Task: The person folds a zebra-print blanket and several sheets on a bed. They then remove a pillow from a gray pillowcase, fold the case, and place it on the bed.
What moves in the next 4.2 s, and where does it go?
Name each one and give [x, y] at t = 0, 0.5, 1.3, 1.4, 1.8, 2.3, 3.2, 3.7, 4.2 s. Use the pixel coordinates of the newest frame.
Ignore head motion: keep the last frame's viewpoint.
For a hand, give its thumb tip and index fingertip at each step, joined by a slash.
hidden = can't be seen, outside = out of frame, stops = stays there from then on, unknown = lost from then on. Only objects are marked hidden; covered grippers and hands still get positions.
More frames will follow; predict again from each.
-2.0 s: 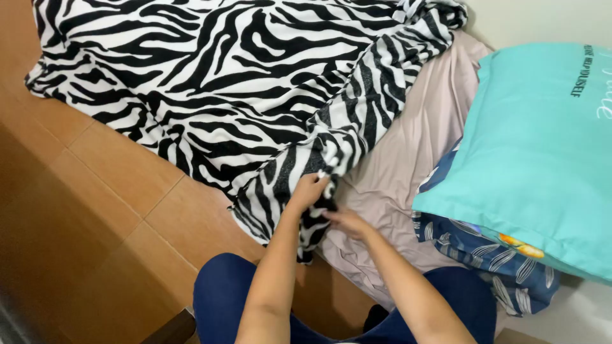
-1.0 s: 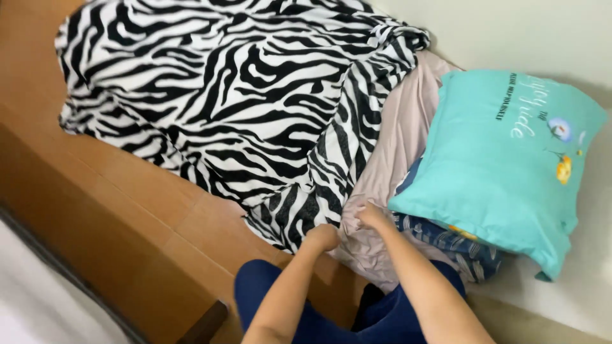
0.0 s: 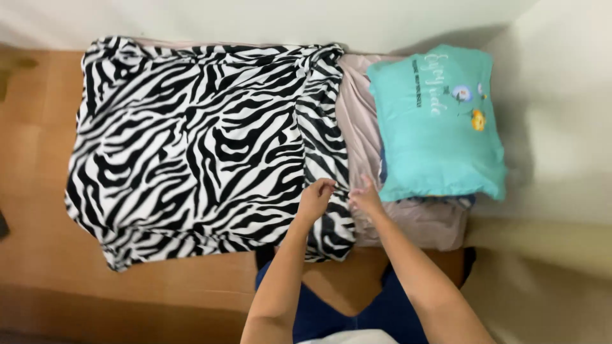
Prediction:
zebra-print blanket: [206, 148] [206, 148] [206, 148] [206, 148] [233, 87] [254, 83] [246, 90] [224, 97] [237, 99]
left hand: [329, 187]/[332, 183] [357, 124]/[356, 118] [364, 128]/[364, 127] [364, 130]/[365, 130] [363, 140]/[362, 140] [370, 129]/[374, 125] [345, 129]/[354, 126] [296, 146]/[298, 131] [304, 154]/[309, 152]
right hand: [350, 197]/[361, 174] [373, 154]/[389, 142] [373, 179]/[379, 178] [373, 178]/[381, 177] [375, 173]/[387, 175] [410, 166]/[408, 167] [367, 197]/[371, 190] [300, 205]/[304, 201] [296, 202]/[301, 193]

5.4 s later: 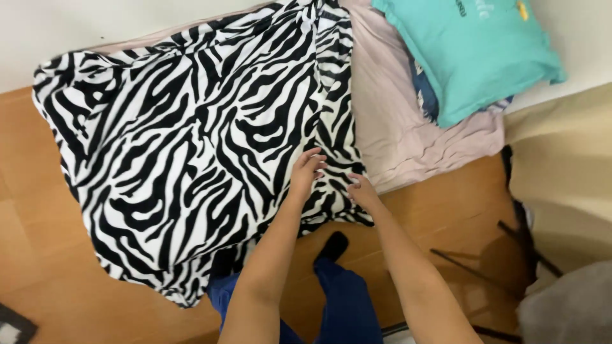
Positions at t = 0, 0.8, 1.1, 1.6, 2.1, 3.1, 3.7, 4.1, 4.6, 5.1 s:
zebra-print blanket: [206, 148] [206, 148] [206, 148] [206, 148] [190, 120] [206, 108] [198, 121] [199, 117] [205, 112] [205, 120]
left hand: [317, 157]/[320, 150] [319, 119]/[320, 115] [305, 102]/[306, 101] [307, 77]/[303, 76] [297, 106]/[286, 104] [305, 53]/[293, 41] [276, 74]/[265, 76] [304, 54]/[286, 44] [326, 58]/[312, 52] [304, 59]/[294, 54]
right hand: [348, 186]/[349, 175] [365, 122]/[364, 125] [353, 103]/[353, 102] [331, 63]/[332, 69] [339, 60]/[340, 68] [354, 34]/[348, 40] [302, 29]/[305, 28] [318, 26]/[320, 33] [316, 18]/[318, 8] [301, 17]/[302, 14]

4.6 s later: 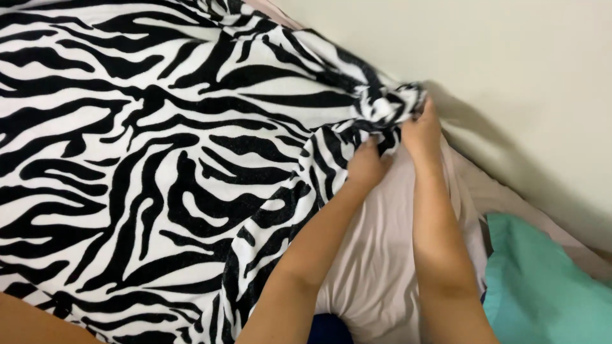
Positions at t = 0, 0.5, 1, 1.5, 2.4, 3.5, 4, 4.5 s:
zebra-print blanket: [163, 158] [164, 161] [156, 166] [163, 164] [173, 155] [190, 145] [160, 138] [174, 153]
left hand: [389, 156]/[374, 136] [358, 139]/[350, 123] [338, 126]/[331, 115] [312, 171]/[311, 171] [356, 148]/[355, 125] [313, 154]/[315, 150] [264, 175]/[258, 172] [253, 223]/[252, 225]
right hand: [406, 103]/[417, 90] [385, 89]/[390, 86] [401, 60]/[391, 65] [380, 120]/[387, 121] [367, 108]/[368, 79] [353, 169]/[361, 154] [295, 200]/[302, 198] [295, 256]/[300, 245]

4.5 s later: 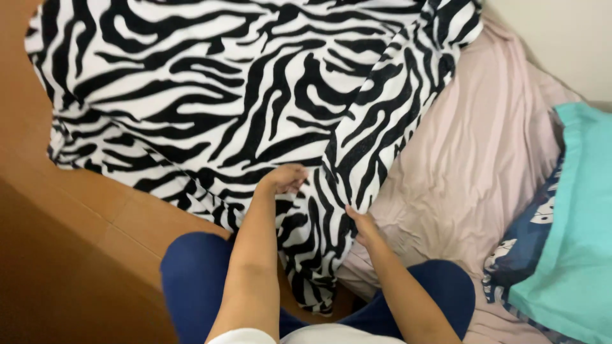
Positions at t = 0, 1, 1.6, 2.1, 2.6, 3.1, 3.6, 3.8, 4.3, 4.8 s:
zebra-print blanket: [253, 96] [265, 160] stops
left hand: [307, 175]/[305, 178] [239, 263]/[221, 249] outside outside outside outside outside outside outside outside
right hand: [345, 209]/[345, 204] [284, 249]/[284, 209] outside outside outside outside outside outside outside outside

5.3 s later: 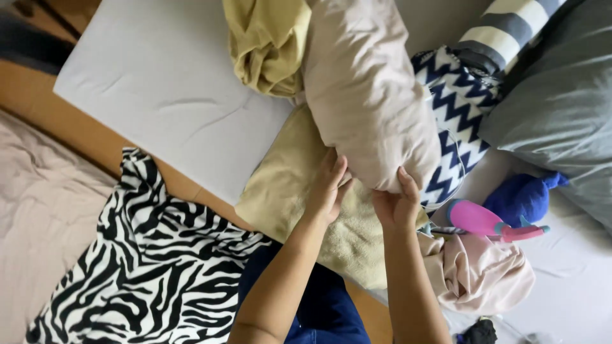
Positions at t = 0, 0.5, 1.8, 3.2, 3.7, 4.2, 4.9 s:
pale pink bundled sheet: [371, 96] [373, 132] outside outside outside outside outside
left hand: [342, 160]/[344, 146] [370, 147]/[365, 122] outside outside outside outside outside
right hand: [404, 170]/[395, 157] [424, 214]/[459, 187] outside outside outside outside outside

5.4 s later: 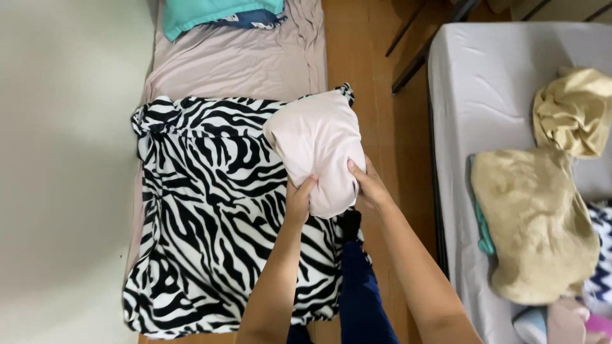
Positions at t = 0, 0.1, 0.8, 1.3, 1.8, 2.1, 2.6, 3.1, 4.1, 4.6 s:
pale pink bundled sheet: [318, 151] [318, 133] [318, 77] [339, 78] stops
folded beige fleece blanket: [534, 225] [534, 225] [534, 225] [534, 225] [534, 225] [535, 181] [538, 177] [560, 208] [426, 219] [263, 219]
left hand: [314, 178]/[304, 160] [314, 153]/[305, 138] [318, 94]/[314, 88] [375, 92]/[376, 85] [477, 145]/[482, 138] [501, 181]/[505, 176] [488, 200]/[489, 194] [539, 183]/[513, 172] [408, 229]/[402, 204] [209, 230]/[202, 207]
right hand: [350, 160]/[350, 154] [346, 142]/[349, 134] [335, 99]/[332, 99] [385, 94]/[379, 89] [492, 171]/[494, 163] [516, 230]/[533, 243] [534, 226]/[506, 224] [538, 246]/[525, 236] [454, 224]/[431, 211] [286, 230]/[289, 213]

